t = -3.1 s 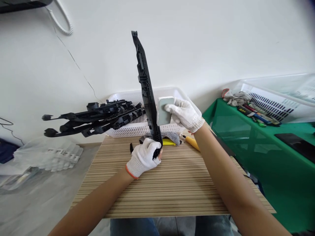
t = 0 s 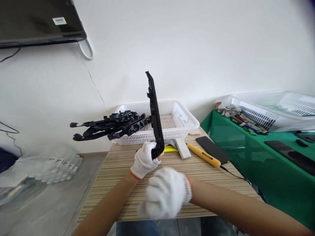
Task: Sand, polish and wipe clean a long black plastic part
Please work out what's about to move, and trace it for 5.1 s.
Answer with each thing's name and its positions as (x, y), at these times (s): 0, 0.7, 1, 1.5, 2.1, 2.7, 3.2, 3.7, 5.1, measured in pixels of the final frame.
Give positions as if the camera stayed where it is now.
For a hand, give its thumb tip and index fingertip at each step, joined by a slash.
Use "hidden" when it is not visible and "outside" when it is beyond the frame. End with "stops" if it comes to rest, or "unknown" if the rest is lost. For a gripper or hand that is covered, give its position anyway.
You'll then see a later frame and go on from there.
long black plastic part: (155, 115) (159, 114) (164, 109) (164, 114) (166, 111) (169, 107) (163, 110) (163, 110) (159, 113)
gray-green sanding sponge: (183, 148) (181, 148) (185, 141) (179, 149) (176, 154) (168, 160) (178, 148) (177, 149) (184, 148)
left hand: (162, 153)/(157, 146) (163, 150)/(158, 146) (164, 151)/(162, 145) (166, 154)/(163, 147) (166, 161)/(167, 149) (166, 159)/(169, 151) (167, 157)/(166, 148) stops
right hand: (140, 193)/(152, 190) (177, 154)/(182, 146) (181, 147)/(188, 136) (180, 156)/(179, 150) (176, 156)/(177, 140) (171, 159)/(172, 150) (179, 146)/(181, 141) (179, 147)/(180, 142) (191, 145)/(192, 147)

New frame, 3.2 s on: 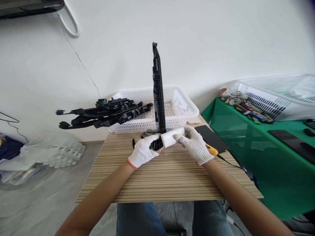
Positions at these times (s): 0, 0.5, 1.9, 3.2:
right hand: (175, 135)/(178, 130) (175, 136)/(176, 131) (186, 134)/(188, 136) (176, 142)/(176, 130)

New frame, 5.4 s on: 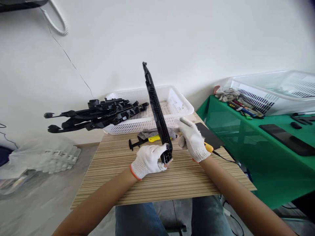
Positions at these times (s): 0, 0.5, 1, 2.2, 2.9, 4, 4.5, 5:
long black plastic part: (156, 110) (144, 107) (150, 107) (144, 108) (143, 110) (149, 105) (166, 114) (172, 108)
gray-green sanding sponge: (185, 124) (175, 139) (171, 145) (177, 142) (163, 151) stops
left hand: (170, 158)/(168, 147) (160, 149)/(158, 137) (164, 154)/(162, 141) (157, 146)/(154, 135) (156, 148)/(154, 136) (153, 144)/(150, 138) (163, 156)/(172, 152) (156, 143)/(160, 139)
right hand: (177, 126)/(174, 127) (178, 133)/(171, 124) (169, 139)/(165, 129) (168, 151)/(164, 152) (195, 152)/(195, 161) (160, 137)/(154, 127) (163, 134)/(161, 136) (173, 139)/(168, 138)

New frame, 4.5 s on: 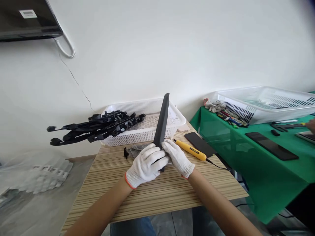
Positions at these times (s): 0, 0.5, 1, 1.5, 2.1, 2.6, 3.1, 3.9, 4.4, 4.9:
long black plastic part: (161, 126) (167, 120) (161, 123) (157, 126) (157, 126) (157, 126) (157, 126) (157, 126) stops
yellow rotary polishing tool: (190, 150) (190, 150) (185, 154) (197, 152) (210, 124) (194, 126) (181, 130) (179, 128) (164, 143) (181, 123)
left hand: (160, 166)/(168, 161) (153, 153)/(156, 149) (142, 141)/(137, 135) (142, 140)/(141, 139) (143, 142)/(141, 137) (143, 142)/(142, 138) (143, 143)/(142, 137) (144, 143)/(141, 138) (142, 141)/(139, 136) (141, 140)/(139, 136)
right hand: (159, 145)/(157, 147) (169, 149)/(165, 148) (193, 160)/(194, 155) (198, 158)/(199, 155) (213, 126)/(202, 126) (195, 126)/(190, 129) (182, 139)/(192, 132) (182, 130)/(185, 138) (171, 147)/(172, 144) (185, 127)/(187, 131)

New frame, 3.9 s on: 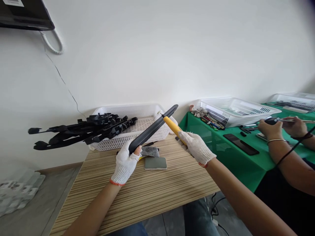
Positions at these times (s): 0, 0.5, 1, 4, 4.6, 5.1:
yellow rotary polishing tool: (175, 129) (162, 143) (175, 126) hidden (172, 137) (175, 133)
right hand: (176, 132)/(178, 139) (167, 148)/(167, 145) (178, 130)/(179, 133) unknown

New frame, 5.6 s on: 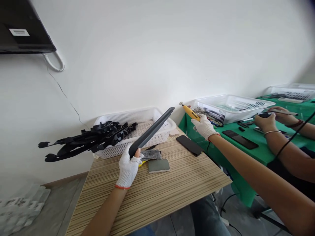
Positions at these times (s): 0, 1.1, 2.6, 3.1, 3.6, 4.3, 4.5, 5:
yellow rotary polishing tool: (192, 115) (191, 132) (198, 153) (208, 161) (216, 168) (182, 132) (189, 122) (194, 128)
right hand: (191, 120)/(195, 115) (197, 142)/(195, 135) (219, 165)/(200, 147) unknown

